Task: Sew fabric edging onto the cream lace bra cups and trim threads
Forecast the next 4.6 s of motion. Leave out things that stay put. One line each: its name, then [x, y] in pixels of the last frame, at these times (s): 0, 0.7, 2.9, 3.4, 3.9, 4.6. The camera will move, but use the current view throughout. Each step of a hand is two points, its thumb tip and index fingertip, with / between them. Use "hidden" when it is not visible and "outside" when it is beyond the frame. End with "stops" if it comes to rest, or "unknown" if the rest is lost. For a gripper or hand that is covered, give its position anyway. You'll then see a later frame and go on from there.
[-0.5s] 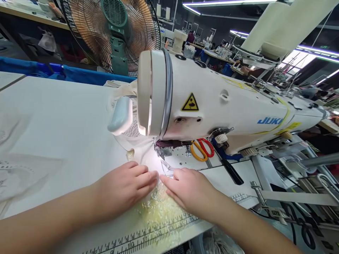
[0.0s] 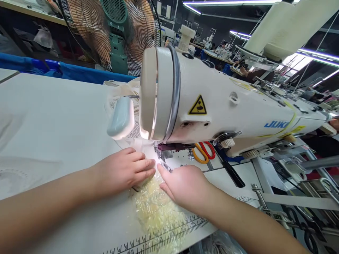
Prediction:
cream lace bra: [133, 123] [124, 115] [101, 98] stops
cream lace bra: [19, 176] [19, 176] hidden outside outside outside
small metal thread snips: hidden hidden hidden hidden [211, 157] [79, 185]
white elastic edging tape: [165, 165] [164, 167] [176, 175] [176, 175] [176, 175] hidden
left hand: [140, 168]/[153, 174] [139, 152]/[149, 157] unknown
right hand: [163, 185]/[160, 165] [157, 190]/[157, 168] [194, 177]/[189, 175] [208, 165]/[212, 165] [212, 164]/[216, 169] [85, 189]/[83, 188]

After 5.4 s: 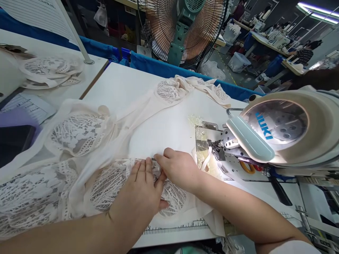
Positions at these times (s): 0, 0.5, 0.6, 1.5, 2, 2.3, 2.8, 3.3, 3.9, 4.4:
cream lace bra: [124, 185] [125, 185] [126, 184] [127, 181] [126, 181] [126, 178] [124, 179] [124, 176] [125, 174] [123, 173]
small metal thread snips: [155, 159] [164, 163] [164, 163] [162, 162] [176, 162] [185, 162] [166, 158] hidden hidden [189, 159]
left hand: [164, 198]/[161, 171] [163, 198]/[163, 170] [164, 198]/[164, 170] [166, 200]/[167, 168] [166, 201]/[169, 170] [163, 190]/[164, 166] [164, 194]/[167, 166] [161, 191]/[167, 165] [165, 192]/[166, 166] [166, 192]/[161, 169]
right hand: [161, 169]/[156, 162] [175, 170]/[169, 168] [180, 169]/[172, 166] [172, 165]/[168, 167] [186, 169]/[181, 172] [194, 165]/[189, 169] [174, 161]/[166, 156] [193, 164]/[187, 166] [181, 162]/[175, 163] [198, 160]/[191, 159]

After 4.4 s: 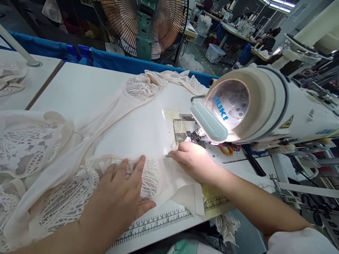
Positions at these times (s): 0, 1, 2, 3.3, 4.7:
cream lace bra: [93, 187] [94, 187] [94, 188] [137, 208] [144, 189]
small metal thread snips: [168, 156] hidden hidden hidden [179, 160]
white elastic edging tape: hidden hidden hidden [220, 164] [251, 177]
left hand: [148, 194]/[140, 172] [153, 193]/[158, 170] [149, 191]/[155, 170] [177, 168]/[173, 173] [184, 160]/[179, 158]
right hand: [177, 155]/[171, 156] [170, 157]/[166, 159] [173, 153]/[168, 154] [226, 171]/[218, 166] [180, 161]/[181, 165]

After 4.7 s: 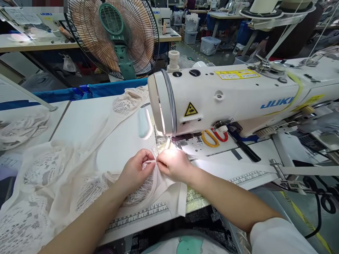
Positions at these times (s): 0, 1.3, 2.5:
small metal thread snips: [151, 162] [153, 165] [40, 106]
left hand: [154, 161]/[152, 160] [155, 166]/[155, 164] [72, 125]/[63, 135]
right hand: [156, 162]/[159, 166] [162, 165]/[165, 166] [158, 175]/[159, 168]

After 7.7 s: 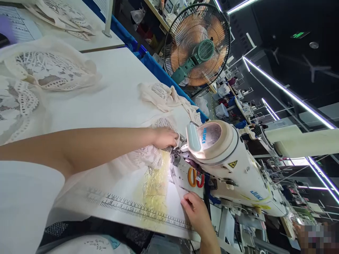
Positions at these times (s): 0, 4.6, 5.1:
cream lace bra: [146, 154] hidden [187, 177]
white elastic edging tape: [177, 185] [181, 171] [181, 171]
right hand: [182, 199]/[183, 206] [174, 192]/[174, 194] [180, 196]/[179, 201]

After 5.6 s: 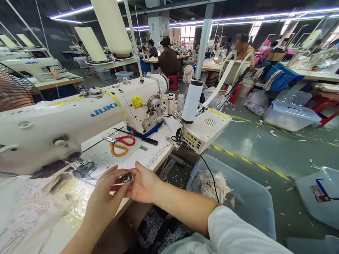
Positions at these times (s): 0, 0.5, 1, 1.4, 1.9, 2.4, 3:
round metal bobbin case: [127, 177] [108, 181] [104, 185] stops
small metal bobbin: hidden [131, 149] [91, 126] [80, 92] [90, 96] stops
left hand: [124, 179]/[125, 173] [109, 178]/[111, 174] [93, 125]/[97, 128] [68, 92]/[69, 91] [86, 91]/[87, 93] [87, 92]/[89, 93] [86, 97]/[90, 95]
right hand: [134, 160]/[119, 171] [133, 153]/[133, 150] [106, 125]/[93, 118] [82, 94]/[84, 94] [88, 68]/[90, 65] [85, 75]/[86, 68] [80, 75]/[85, 66]

